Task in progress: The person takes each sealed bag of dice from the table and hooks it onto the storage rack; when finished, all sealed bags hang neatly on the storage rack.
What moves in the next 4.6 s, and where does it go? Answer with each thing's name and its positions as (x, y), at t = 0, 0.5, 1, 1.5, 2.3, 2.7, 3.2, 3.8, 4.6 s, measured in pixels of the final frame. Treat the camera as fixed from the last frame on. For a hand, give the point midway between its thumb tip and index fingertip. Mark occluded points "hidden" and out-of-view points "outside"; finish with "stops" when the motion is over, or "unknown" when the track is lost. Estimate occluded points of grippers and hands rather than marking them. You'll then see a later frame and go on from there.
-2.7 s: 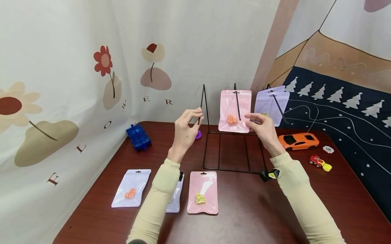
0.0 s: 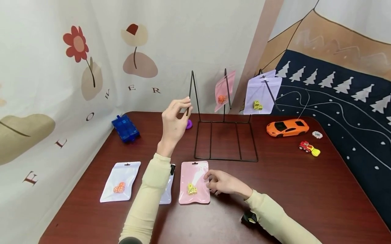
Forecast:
pink bag with yellow dice: (194, 182) (196, 182) (201, 178) (209, 160) (232, 134) (231, 135) (230, 130) (228, 119) (228, 112)
right hand: (200, 184) (202, 187) (206, 182) (216, 165) (239, 145) (239, 143) (236, 138) (234, 127) (234, 119)

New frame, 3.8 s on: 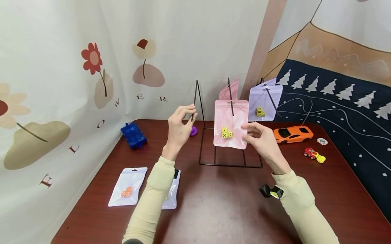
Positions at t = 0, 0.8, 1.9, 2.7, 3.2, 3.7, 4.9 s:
pink bag with yellow dice: (231, 124) (231, 118) (229, 108) (228, 105) (230, 101) stops
right hand: (237, 132) (236, 124) (233, 116) (231, 113) (240, 114) (268, 110) (269, 115)

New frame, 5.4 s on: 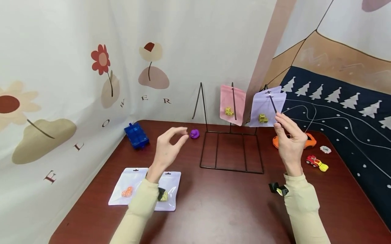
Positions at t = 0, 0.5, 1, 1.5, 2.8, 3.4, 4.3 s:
lavender bag with orange dice: (128, 186) (128, 186) (128, 186) (131, 185) (138, 175) (163, 158) (191, 139)
left hand: (181, 133) (139, 156) (120, 174) (115, 181) (120, 175) (141, 161) (169, 144)

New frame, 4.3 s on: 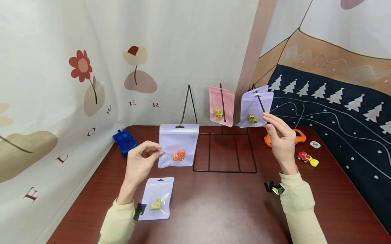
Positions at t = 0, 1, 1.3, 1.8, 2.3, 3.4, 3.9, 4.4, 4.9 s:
lavender bag with orange dice: (178, 145) (182, 139) (182, 137) (183, 134) (185, 128) (188, 116) (188, 112) (189, 108) (191, 105)
left hand: (157, 151) (163, 145) (163, 143) (164, 140) (167, 134) (171, 120) (171, 116) (173, 111) (174, 108)

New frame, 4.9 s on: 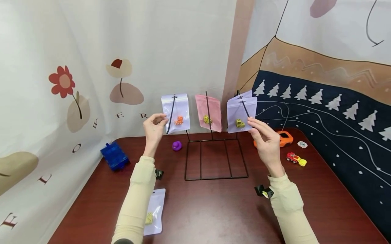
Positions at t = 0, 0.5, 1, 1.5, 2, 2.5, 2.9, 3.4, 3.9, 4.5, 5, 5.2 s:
lavender bag with yellow dice: (155, 212) (155, 212) (155, 212) (155, 212) (155, 212) (155, 212) (155, 212) (155, 212) (148, 210) (150, 211) (156, 209) (159, 205)
left hand: (161, 117) (160, 116) (156, 117) (152, 131) (134, 158) (128, 186) (128, 198) (133, 201) (135, 204) (134, 210) (139, 209) (142, 205)

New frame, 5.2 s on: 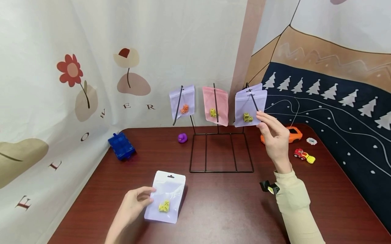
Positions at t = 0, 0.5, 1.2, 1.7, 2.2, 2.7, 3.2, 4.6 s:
lavender bag with yellow dice: (165, 197) (173, 179) (178, 152) (177, 146) (175, 140) (176, 138) (179, 135) (182, 118)
left hand: (148, 196) (155, 181) (160, 159) (160, 153) (159, 147) (159, 144) (162, 141) (166, 123)

